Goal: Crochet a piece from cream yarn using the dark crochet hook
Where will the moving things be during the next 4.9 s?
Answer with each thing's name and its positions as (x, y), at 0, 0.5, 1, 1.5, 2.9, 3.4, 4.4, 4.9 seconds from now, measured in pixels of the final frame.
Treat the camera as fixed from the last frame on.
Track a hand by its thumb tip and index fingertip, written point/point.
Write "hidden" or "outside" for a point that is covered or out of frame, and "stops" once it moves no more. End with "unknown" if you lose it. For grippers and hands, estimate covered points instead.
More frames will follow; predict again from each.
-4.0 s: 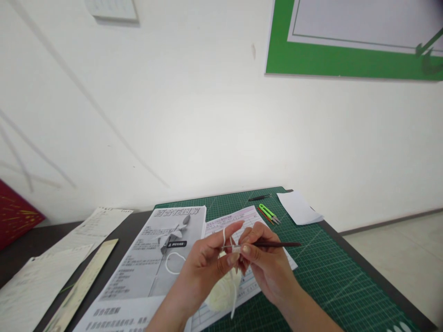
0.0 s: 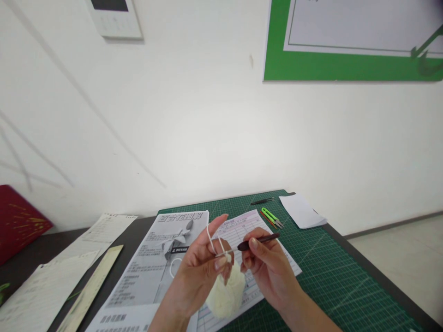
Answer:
dark crochet hook: (249, 244) (247, 246) (247, 248) (261, 255) (249, 260) (252, 263) (257, 265) (258, 265)
cream yarn crochet piece: (226, 258) (225, 261) (224, 265) (223, 252) (225, 289) (226, 296) stops
left hand: (225, 257)/(224, 217) (219, 262)/(216, 217) (218, 269)/(215, 218) (219, 251)/(208, 210) (216, 294)/(226, 226) (216, 299)/(228, 230) (219, 299)/(232, 232) (217, 303)/(231, 232)
right hand: (250, 240)/(248, 241) (249, 244)/(246, 240) (249, 242)/(246, 241) (254, 257)/(255, 250) (261, 244)/(253, 254) (264, 246)/(257, 257) (270, 251)/(263, 262) (271, 251)/(263, 261)

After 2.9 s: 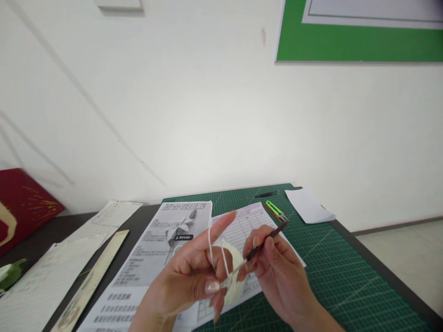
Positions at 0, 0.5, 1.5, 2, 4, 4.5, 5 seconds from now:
dark crochet hook: (253, 253) (256, 256) (262, 258) (262, 259) hidden hidden (262, 273)
cream yarn crochet piece: (227, 281) (228, 288) (229, 288) (228, 289) (236, 256) (235, 257) (231, 258)
left hand: (217, 286)/(230, 216) (217, 290)/(232, 220) (219, 290)/(236, 223) (218, 294)/(234, 222) (227, 262)/(198, 209) (225, 258)/(197, 201) (220, 261)/(192, 200)
right hand: (266, 237)/(258, 246) (270, 239)/(261, 250) (277, 244)/(269, 255) (277, 244)/(269, 255) unknown

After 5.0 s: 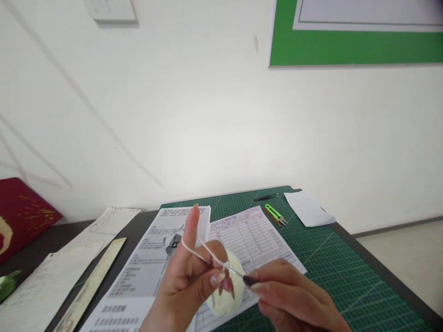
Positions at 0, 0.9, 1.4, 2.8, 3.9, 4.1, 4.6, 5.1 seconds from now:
dark crochet hook: (256, 285) (272, 256) (261, 245) (268, 265) (259, 247) (260, 245) (274, 266) (265, 276)
cream yarn crochet piece: (225, 268) (229, 278) (238, 259) (222, 276) (230, 275) (232, 264) (236, 259) (230, 272)
left hand: (214, 272)/(186, 208) (222, 272)/(215, 212) (234, 264)/(218, 215) (215, 282)/(227, 218) (226, 284)/(225, 233) (231, 275)/(230, 232) (235, 256)/(225, 215) (223, 284)/(236, 225)
right hand: (258, 311)/(259, 297) (279, 245)/(273, 253) (265, 240)/(258, 241) (274, 268)/(270, 260) (262, 239)/(257, 240) (262, 236)/(256, 236) (260, 264)/(259, 254) (263, 282)/(258, 276)

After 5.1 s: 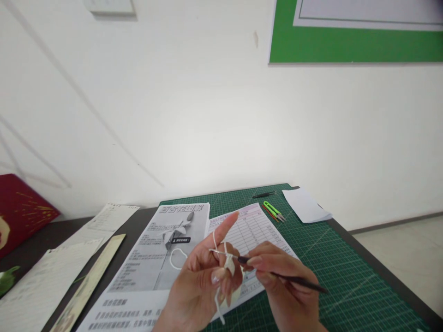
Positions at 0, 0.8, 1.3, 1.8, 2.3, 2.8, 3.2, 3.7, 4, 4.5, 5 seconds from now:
dark crochet hook: (263, 268) (268, 259) (263, 252) (258, 245) (256, 265) (253, 266) (259, 274) (260, 277) (262, 279) stops
cream yarn crochet piece: (229, 265) (218, 277) (221, 285) (235, 264) (236, 253) (230, 293) (228, 315) (227, 318) stops
left hand: (223, 276)/(235, 220) (210, 286)/(232, 222) (212, 290)/(234, 237) (235, 274)/(232, 217) (236, 256)/(229, 212) (223, 299)/(244, 238) (218, 325)/(249, 258) outside/(251, 265) (216, 331)/(249, 262) outside/(250, 268) outside/(251, 267)
right hand: (261, 274)/(256, 268) (273, 262)/(268, 260) (270, 243)/(265, 246) (261, 240)/(256, 240) (252, 279)/(250, 267) (266, 257)/(257, 262) (271, 260)/(263, 273) (276, 264)/(268, 276) (276, 269)/(267, 278) stops

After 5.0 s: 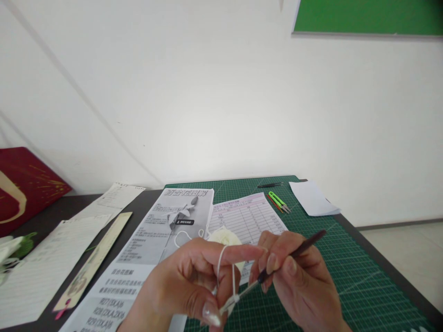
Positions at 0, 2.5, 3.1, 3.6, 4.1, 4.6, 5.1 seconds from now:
dark crochet hook: (271, 270) hidden (274, 240) (281, 231) (274, 264) (251, 253) (277, 262)
cream yarn crochet piece: (230, 304) (234, 258) (244, 265) (241, 242) (240, 245) (237, 241) (229, 255)
left hand: (218, 328)/(257, 255) (229, 268)/(237, 219) (237, 271)/(244, 235) (241, 242)/(243, 215) (236, 241)/(229, 201) (235, 237)/(225, 199) (223, 258)/(234, 208)

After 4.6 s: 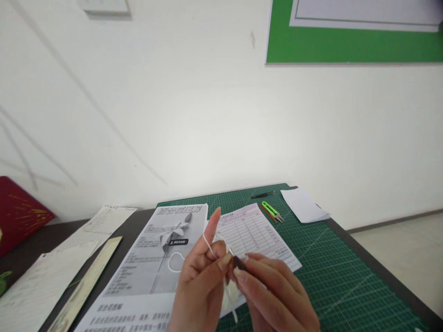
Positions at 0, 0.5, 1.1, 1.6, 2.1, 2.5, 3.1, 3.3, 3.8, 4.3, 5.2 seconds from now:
dark crochet hook: (244, 269) (266, 275) (270, 268) (256, 248) (270, 249) (241, 271) (244, 288) (258, 282) (261, 268) (264, 271) (248, 255)
cream yarn crochet piece: (230, 257) (222, 273) (213, 286) (232, 273) (236, 265) (229, 259) (214, 275) (213, 279) (206, 287) (204, 300) (231, 265)
left hand: (228, 254)/(218, 216) (216, 277)/(225, 225) (208, 289)/(229, 236) (233, 285)/(237, 253) (236, 266)/(239, 235) (226, 266)/(223, 220) (206, 281)/(227, 231) (203, 288)/(227, 236) (198, 296)/(227, 244) (196, 304)/(224, 260) (239, 277)/(243, 238)
right hand: (244, 293)/(244, 281) (268, 283)/(265, 276) (275, 276)/(272, 276) (259, 242)/(253, 241) (264, 248)/(260, 242) (245, 294)/(235, 281) (251, 306)/(241, 297) (258, 292)/(250, 282) (268, 272)/(262, 268) (273, 273)/(266, 278) (239, 263)/(237, 252)

